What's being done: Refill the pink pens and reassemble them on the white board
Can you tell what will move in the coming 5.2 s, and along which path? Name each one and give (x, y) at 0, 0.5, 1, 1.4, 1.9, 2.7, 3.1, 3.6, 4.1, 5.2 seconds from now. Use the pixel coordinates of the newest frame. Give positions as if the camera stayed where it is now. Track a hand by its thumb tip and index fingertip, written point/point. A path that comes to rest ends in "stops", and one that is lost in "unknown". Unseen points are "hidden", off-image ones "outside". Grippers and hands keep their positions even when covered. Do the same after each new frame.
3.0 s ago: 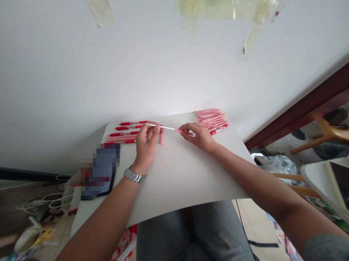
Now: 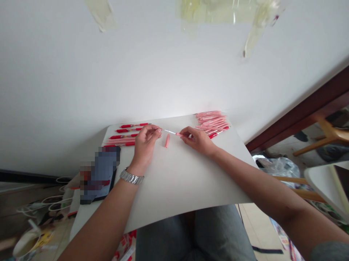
pink pen tip section: (167, 141) (167, 141) (167, 141) (167, 141) (166, 140) (159, 133) (156, 128) (157, 128) (160, 128) (166, 131)
left hand: (161, 131)/(158, 129) (163, 132)/(161, 130) (166, 134)/(162, 129) (163, 132)/(160, 130) (170, 139)/(168, 137) (160, 129)/(158, 130) (153, 125)/(152, 128) (154, 126)/(153, 128) (159, 129)/(158, 129) (168, 134)/(165, 132)

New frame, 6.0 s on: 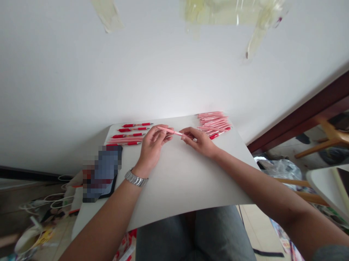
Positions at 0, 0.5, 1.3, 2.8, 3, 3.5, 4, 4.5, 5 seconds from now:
pink pen barrel: (185, 136) (184, 134) (184, 135) (182, 133) (182, 132) (182, 131) (182, 131) (182, 131) (188, 128)
pink pen tip section: (166, 130) (165, 129) (167, 130) (165, 129) (165, 129) (165, 130) (165, 130) (165, 130) (173, 138)
left hand: (166, 131)/(168, 128) (164, 130)/(166, 127) (165, 130)/(167, 128) (163, 129)/(165, 128) (164, 130)/(166, 128) (164, 130)/(165, 129) (166, 131)/(167, 128) (166, 131)/(167, 128) (176, 140)/(175, 139)
right hand: (183, 139)/(181, 135) (184, 134)/(184, 135) (186, 132)/(188, 140) (184, 138)/(185, 131) (185, 134)/(187, 133) (186, 134)/(187, 131) (187, 131)/(187, 133) (186, 133)/(190, 135) (193, 125)/(193, 128)

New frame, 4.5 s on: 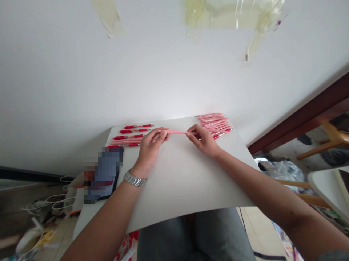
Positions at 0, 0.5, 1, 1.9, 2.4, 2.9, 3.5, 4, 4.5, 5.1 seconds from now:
pink pen barrel: (182, 133) (189, 129) (190, 129) (191, 129) (191, 130) (191, 129) (187, 131) (186, 141) (195, 125) (213, 115)
pink pen tip section: (166, 132) (174, 140) (175, 139) (175, 137) (175, 138) (175, 137) (196, 148) (175, 138) (186, 125) (204, 115)
left hand: (166, 133)/(167, 130) (177, 142)/(176, 140) (177, 142)/(177, 140) (176, 141)/(175, 139) (176, 141)/(175, 139) (175, 141)/(174, 141) (175, 139)/(175, 136) (177, 140)/(175, 137) (174, 141)/(175, 140) (174, 141)/(175, 141)
right hand: (187, 135)/(190, 136) (193, 127)/(193, 129) (201, 119)/(189, 126) (200, 122)/(192, 125) (200, 122)/(192, 125) (191, 128)/(186, 126) (188, 135)/(181, 137) (184, 144)/(180, 138) (196, 126)/(194, 126) (214, 116)/(212, 117)

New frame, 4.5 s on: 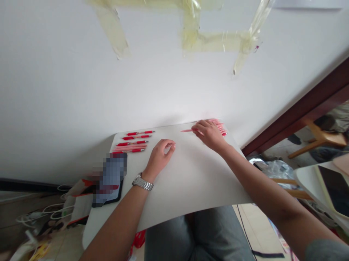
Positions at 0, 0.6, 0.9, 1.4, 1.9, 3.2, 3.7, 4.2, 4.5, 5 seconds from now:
pink pen barrel: (193, 130) (208, 120) (208, 120) hidden hidden hidden hidden hidden hidden hidden
pink pen tip section: (185, 130) (200, 121) (200, 121) hidden hidden hidden hidden hidden hidden hidden
pink pen: (130, 147) (130, 147) (130, 147) (130, 147) (130, 147) (130, 147) (134, 146) (138, 144) (143, 141) (171, 141)
right hand: (194, 131)/(192, 131) (210, 121)/(208, 122) (209, 121)/(207, 121) (188, 133)/(191, 135) (181, 142)/(184, 145) stops

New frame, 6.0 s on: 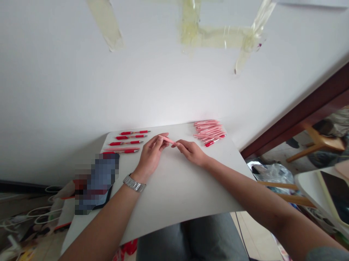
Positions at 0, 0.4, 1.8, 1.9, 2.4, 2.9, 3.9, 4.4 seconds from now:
right hand: (177, 144)/(173, 149) (176, 145)/(176, 151) (176, 145)/(176, 141) (178, 142)/(175, 144) (176, 146)/(177, 142) (177, 145)/(178, 145) (177, 143)/(173, 145) (177, 146)/(175, 142)

